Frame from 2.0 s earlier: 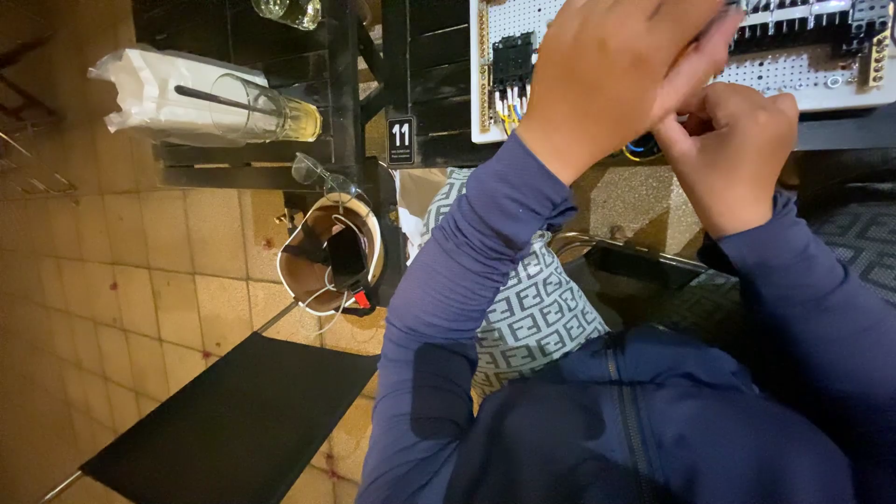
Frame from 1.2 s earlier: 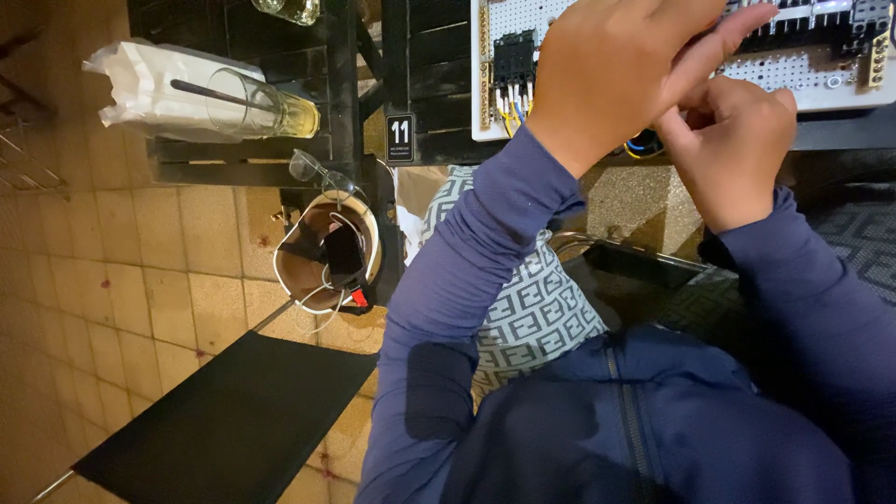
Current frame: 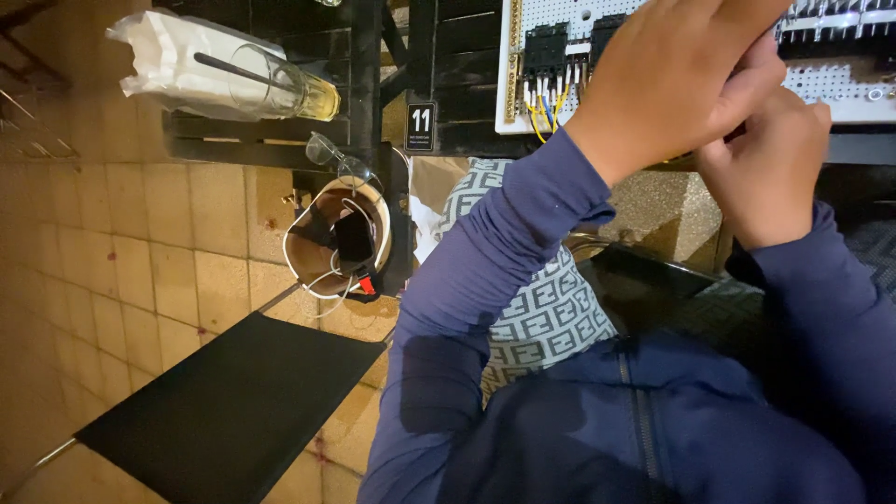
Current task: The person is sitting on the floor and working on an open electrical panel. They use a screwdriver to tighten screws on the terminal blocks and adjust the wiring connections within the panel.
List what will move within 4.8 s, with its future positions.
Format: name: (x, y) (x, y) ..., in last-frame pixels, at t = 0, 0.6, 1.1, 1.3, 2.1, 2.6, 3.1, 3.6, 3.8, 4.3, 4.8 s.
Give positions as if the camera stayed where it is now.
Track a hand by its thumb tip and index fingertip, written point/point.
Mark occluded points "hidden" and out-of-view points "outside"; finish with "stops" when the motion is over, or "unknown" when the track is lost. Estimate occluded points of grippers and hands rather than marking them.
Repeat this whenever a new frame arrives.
orange and blue screwdriver: hidden hidden hidden hidden (762, 8) outside (770, 9) (755, 4) (750, 2) hidden hidden
left hand: (753, 34)/outside (742, 38)/(769, 25) (723, 35)/(765, 6) (756, 32)/outside (766, 52)/outside (778, 27)/outside (766, 32)/outside (754, 35)/outside (749, 39)/outside (788, 44)/outside (783, 30)/outside
right hand: (717, 110)/(734, 142) (712, 109)/(746, 149) (701, 101)/(733, 153) (715, 99)/(737, 147) (707, 98)/(721, 134) (706, 97)/(710, 121) (713, 100)/(721, 127) (745, 92)/(773, 82) (743, 96)/(749, 100) (750, 95)/(760, 117) (746, 89)/(761, 120)

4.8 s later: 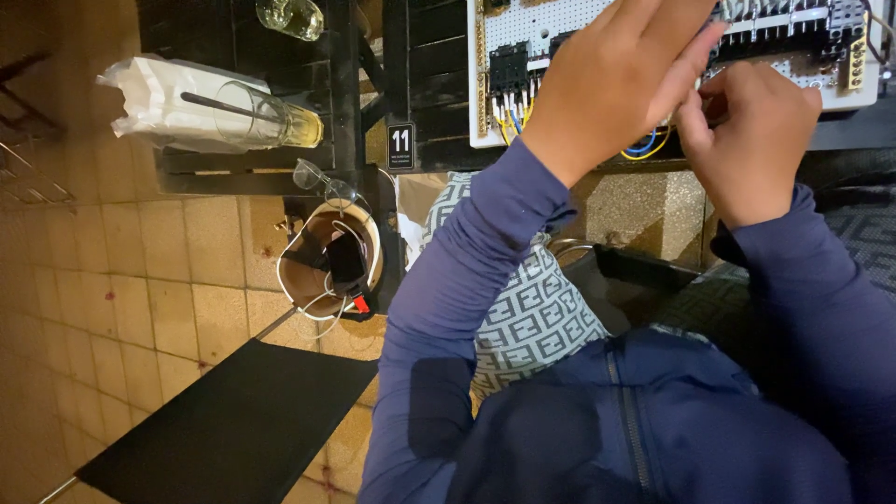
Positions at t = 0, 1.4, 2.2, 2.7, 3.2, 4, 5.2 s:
orange and blue screwdriver: hidden hidden (742, 6) (719, 11) (695, 17) hidden (703, 11)
left hand: (712, 35)/outside (760, 13)/outside (775, 16)/outside (773, 32)/outside (707, 36)/outside (721, 48)/outside (735, 35)/outside
right hand: (695, 90)/(712, 117) (708, 110)/(732, 137) (667, 105)/(712, 145) (678, 97)/(718, 138) (674, 103)/(674, 120) (690, 92)/(716, 128) (686, 96)/(693, 132)

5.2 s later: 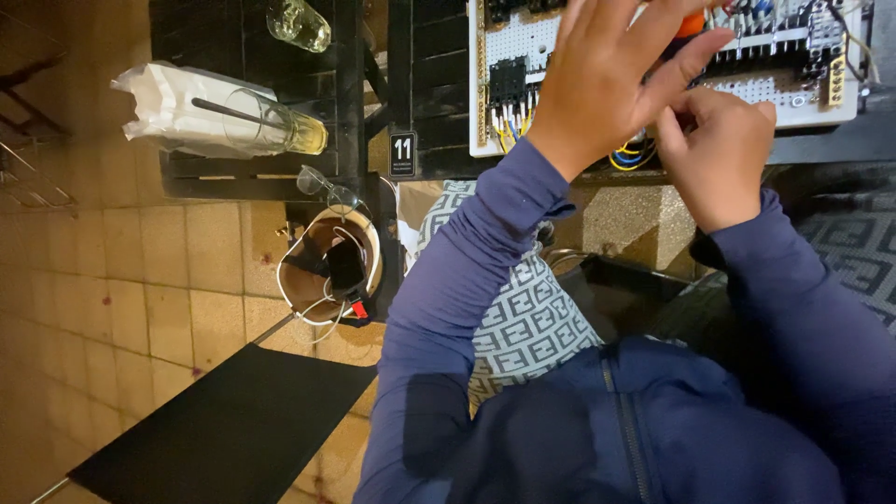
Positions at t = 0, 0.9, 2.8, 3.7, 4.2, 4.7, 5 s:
orange and blue screwdriver: (686, 29) (679, 16) (679, 72) (643, 42) (649, 37) (616, 34) (596, 32)
left hand: (716, 53)/outside (716, 74)/(724, 1) (678, 92)/(717, 44) (666, 69)/outside (662, 60)/outside (667, 76)/(705, 12) (617, 47)/outside

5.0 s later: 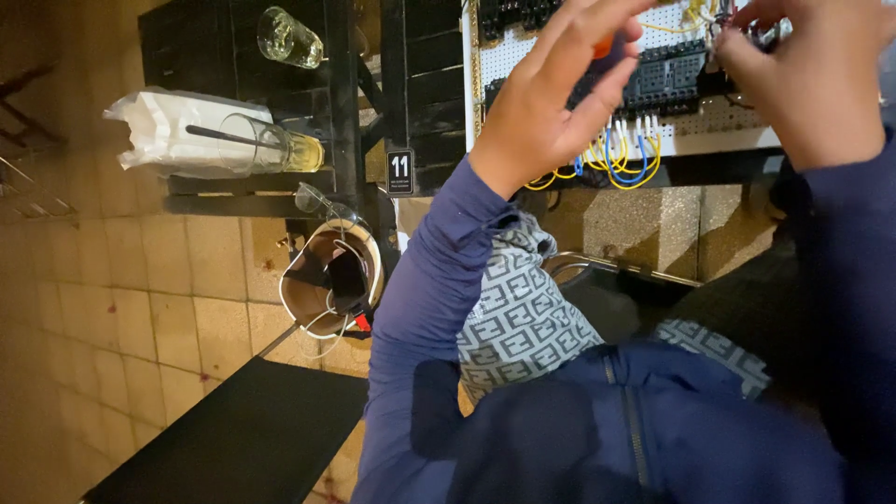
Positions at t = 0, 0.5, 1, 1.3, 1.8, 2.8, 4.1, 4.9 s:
orange and blue screwdriver: (605, 50) (584, 45) (605, 75) (618, 92) (613, 78) hidden (634, 70) (612, 52)
short black wire: (728, 28) (712, 84) (716, 81) (752, 48) (667, 108) (637, 147) hidden (608, 127)
left hand: (627, 64)/outside (599, 53)/outside (638, 79)/(671, 41) (670, 75)/(647, 25) (637, 72)/outside (686, 55)/(672, 3) (673, 67)/(659, 7) (624, 71)/(622, 30)
right hand: (728, 33)/(744, 33) (716, 100)/(723, 98) (728, 132)/(737, 80) (761, 57)/(762, 60) (683, 111)/(690, 114) (623, 121)/(648, 157) (616, 131)/(630, 149) (622, 131)/(630, 142)

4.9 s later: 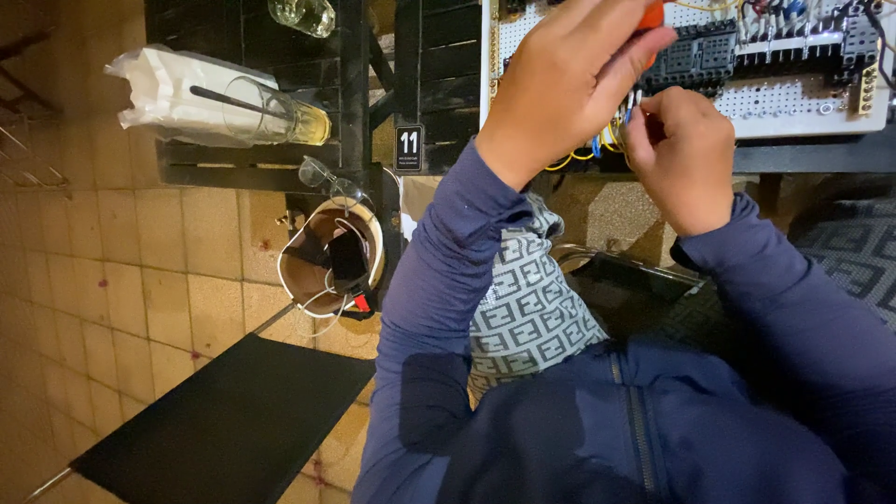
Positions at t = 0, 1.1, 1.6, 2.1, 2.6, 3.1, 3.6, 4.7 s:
orange and blue screwdriver: (648, 21) (651, 16) (702, 35) (718, 51) (733, 66) hidden hidden (711, 40)
short black wire: (633, 106) (638, 152) (638, 152) hidden hidden hidden hidden hidden
left hand: (658, 42)/outside (666, 36)/outside (713, 56)/outside (766, 77)/(763, 35) (769, 77)/(773, 22) (768, 62)/(772, 16) (751, 61)/(761, 14) (720, 54)/outside
right hand: (642, 116)/(650, 127) (729, 181)/(739, 155) (717, 123)/(738, 93) (702, 107)/(711, 144) (706, 104)/(723, 144) (704, 111)/(710, 123) (713, 105)/(716, 128) (713, 119)/(753, 105)

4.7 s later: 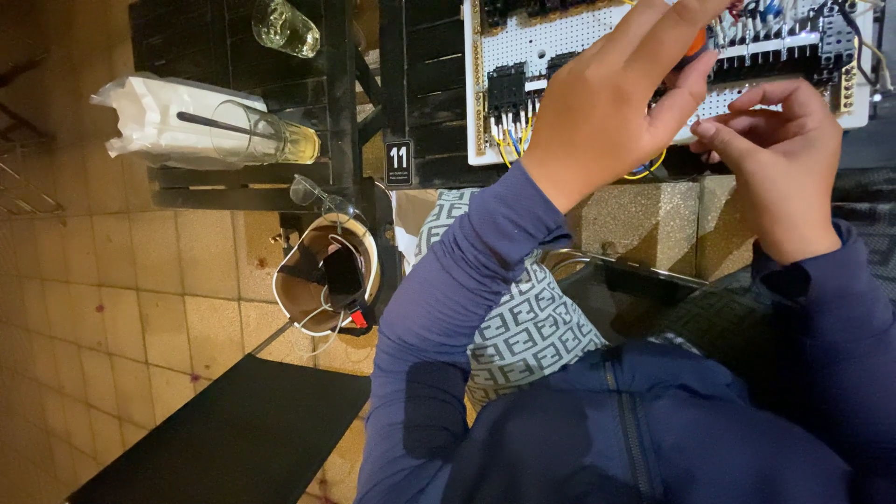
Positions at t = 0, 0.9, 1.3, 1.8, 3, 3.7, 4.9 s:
orange and blue screwdriver: (690, 49) (687, 50) (698, 56) (720, 69) (723, 56) hidden (724, 62)
left hand: (700, 62)/outside (704, 64)/(718, 9) (715, 70)/(728, 12) (736, 75)/(756, 12) (757, 75)/(755, 13) (768, 72)/(767, 18) (759, 76)/(757, 21)
right hand: (698, 124)/(736, 108) (685, 114)/(736, 107) (675, 98)/(714, 105) (671, 95)/(698, 99) (688, 121)/(717, 153) (690, 114)/(711, 160) (685, 115)/(695, 129)

